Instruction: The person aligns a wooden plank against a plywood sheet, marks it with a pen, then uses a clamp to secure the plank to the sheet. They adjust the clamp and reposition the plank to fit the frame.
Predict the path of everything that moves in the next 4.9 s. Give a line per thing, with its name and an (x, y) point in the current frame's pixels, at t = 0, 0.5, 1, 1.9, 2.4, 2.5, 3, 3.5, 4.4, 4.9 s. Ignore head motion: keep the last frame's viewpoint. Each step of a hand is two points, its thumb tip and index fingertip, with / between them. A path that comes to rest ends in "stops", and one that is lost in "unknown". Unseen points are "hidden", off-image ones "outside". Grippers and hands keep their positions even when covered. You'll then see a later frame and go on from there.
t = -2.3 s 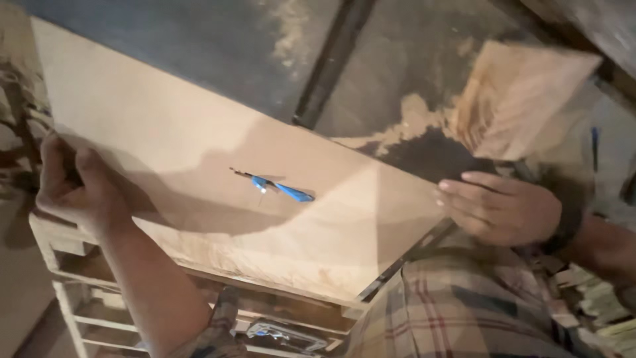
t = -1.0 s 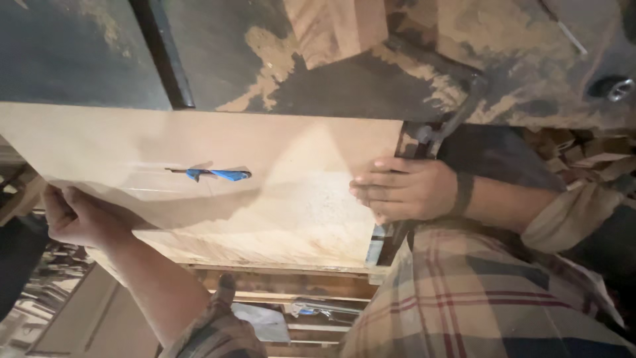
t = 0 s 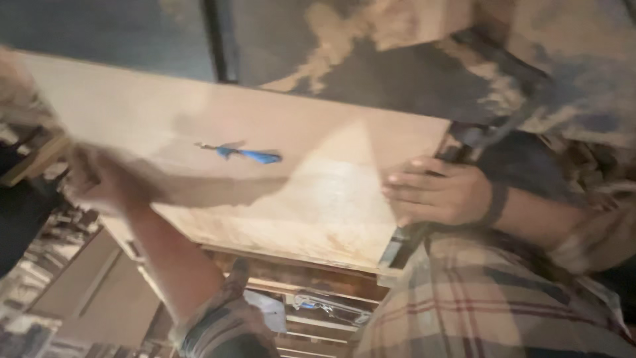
light plywood sheet: (238, 169) (270, 152) (268, 149) (273, 145) (270, 145) (271, 146) (267, 144) (265, 143) (266, 138) (263, 137)
left hand: (98, 154)/(73, 145) (256, 139)/(240, 125) (275, 133)/(261, 122) (146, 108)/(124, 103) (147, 114)/(126, 110) (145, 115)/(123, 110) (158, 112)/(125, 105) (266, 130)/(255, 122) (148, 117)/(125, 116) (147, 118)/(124, 114)
right hand: (402, 221)/(392, 200) (418, 214)/(412, 188) (417, 210)/(415, 183) (422, 209)/(414, 190) (419, 210)/(413, 198) (420, 210)/(414, 206) (414, 215)/(411, 193) (407, 211)/(403, 183) (411, 205)/(408, 182) (409, 204)/(406, 186)

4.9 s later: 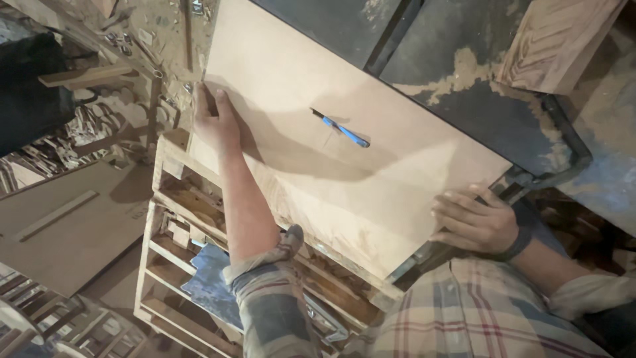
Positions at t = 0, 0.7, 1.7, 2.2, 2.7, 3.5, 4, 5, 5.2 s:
left hand: (221, 93)/(201, 84) (321, 125)/(318, 115) (328, 124)/(326, 121) (294, 106)/(295, 95) (216, 92)/(198, 85) (244, 97)/(233, 82) (324, 124)/(319, 113) (339, 122)/(334, 117) (342, 120)/(333, 115)
right hand: (436, 235)/(438, 218) (431, 231)/(437, 210) (430, 232)/(436, 212) (431, 228)/(438, 207) (442, 230)/(448, 211) (421, 227)/(428, 209) (425, 228)/(432, 208) (431, 228)/(435, 205) (432, 227)/(436, 203)

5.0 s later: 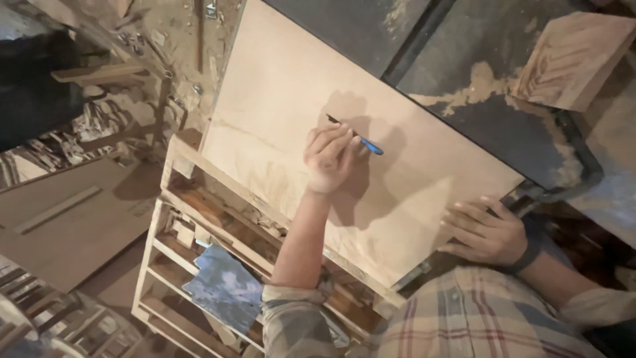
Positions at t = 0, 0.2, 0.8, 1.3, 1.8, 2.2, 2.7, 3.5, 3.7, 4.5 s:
light plywood sheet: (338, 145) (335, 145) (347, 148) (366, 151) (365, 158) (370, 151) (369, 151) (368, 151) (370, 151) (365, 153)
left hand: (355, 137)/(350, 132) (357, 135)/(349, 131) (297, 104)/(262, 89) unknown
right hand: (441, 244)/(446, 222) (442, 243)/(447, 219) (454, 239)/(459, 221) (480, 242)/(488, 220) (506, 253)/(513, 233) (494, 250)/(499, 232) (490, 249)/(497, 226) (490, 249)/(496, 225) (490, 249)/(496, 225) (483, 252)/(487, 233)

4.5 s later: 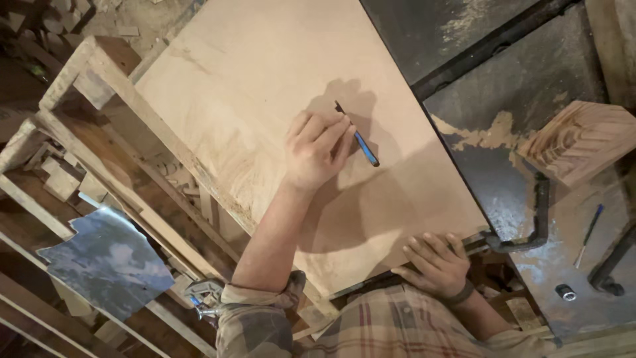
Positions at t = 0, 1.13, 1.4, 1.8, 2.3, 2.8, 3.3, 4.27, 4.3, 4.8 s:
light plywood sheet: (316, 143) (287, 138) (277, 136) (271, 137) (271, 140) (272, 142) (272, 140) (302, 128) (302, 129) (308, 123)
left hand: (350, 125)/(347, 121) (214, 13)/outside (194, 0)/outside (183, 0)/outside (180, 3)/outside (179, 3)/outside (194, 2)/outside outside outside outside
right hand: (396, 267)/(404, 251) (381, 265)/(388, 248) (369, 264)/(376, 250) (368, 262)/(372, 246) (370, 264)/(372, 250) (370, 265)/(372, 249) (366, 262)/(368, 250) (378, 249)/(374, 229) (377, 249)/(373, 229) (385, 237)/(389, 224)

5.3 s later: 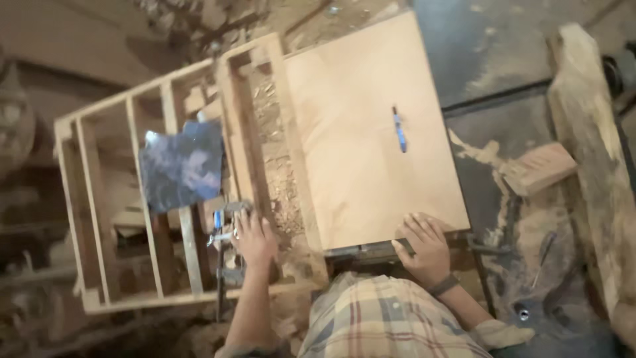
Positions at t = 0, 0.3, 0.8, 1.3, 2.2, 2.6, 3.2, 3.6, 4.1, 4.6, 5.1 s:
blue marbled laminate sheet: (182, 166) (182, 166) (182, 166) (182, 166) (182, 166) (180, 161) (312, 200) (323, 203) (339, 225) (312, 224) (275, 185)
left hand: (266, 221)/(252, 211) (285, 269)/(262, 258) (281, 275)/(258, 263) (324, 261)/(310, 235) (194, 192)/(198, 198) (198, 200)/(201, 197) (289, 242)/(298, 239) (250, 237)/(253, 231) (245, 251)/(248, 240) (245, 225)/(237, 217) (244, 180)/(240, 177)
right hand: (395, 241)/(401, 225) (354, 188)/(368, 156) (264, 172)/(264, 173) (306, 210)/(295, 211) (324, 254)/(330, 249) (347, 275)/(349, 267) (348, 267)/(348, 246) (365, 266)/(369, 241) (392, 259)/(401, 245) (331, 283)/(342, 268) (265, 269)/(272, 263)

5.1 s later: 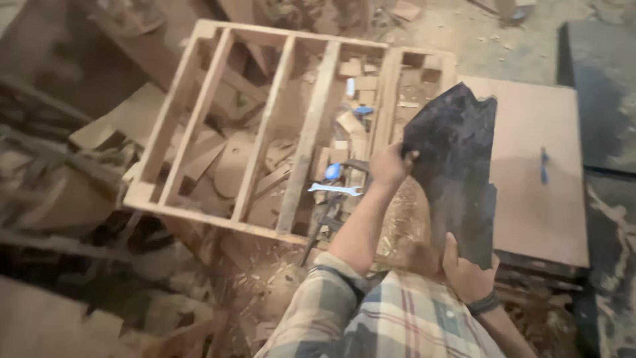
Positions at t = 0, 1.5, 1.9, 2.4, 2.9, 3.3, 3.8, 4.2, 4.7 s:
blue marbled laminate sheet: (457, 169) (359, 97) stops
small dark laminate strip: hidden (384, 185) (433, 190) (456, 209) (457, 217) (452, 217) (433, 202) (465, 227) (490, 276)
left hand: (416, 152)/(407, 149) (380, 201)/(384, 200) (416, 190)/(419, 194) (453, 210)/(450, 210) (456, 218)/(447, 218) (448, 223)/(446, 219) (430, 201)/(439, 200) (458, 229)/(469, 227) (485, 269)/(485, 266)
right hand: (448, 234)/(457, 232) (392, 194)/(385, 188) (451, 196)/(451, 193) (456, 215)/(460, 214) (457, 225)/(456, 221) (454, 227)/(453, 223) (476, 235)/(471, 232) (467, 245)/(464, 246) (500, 277)/(498, 275)

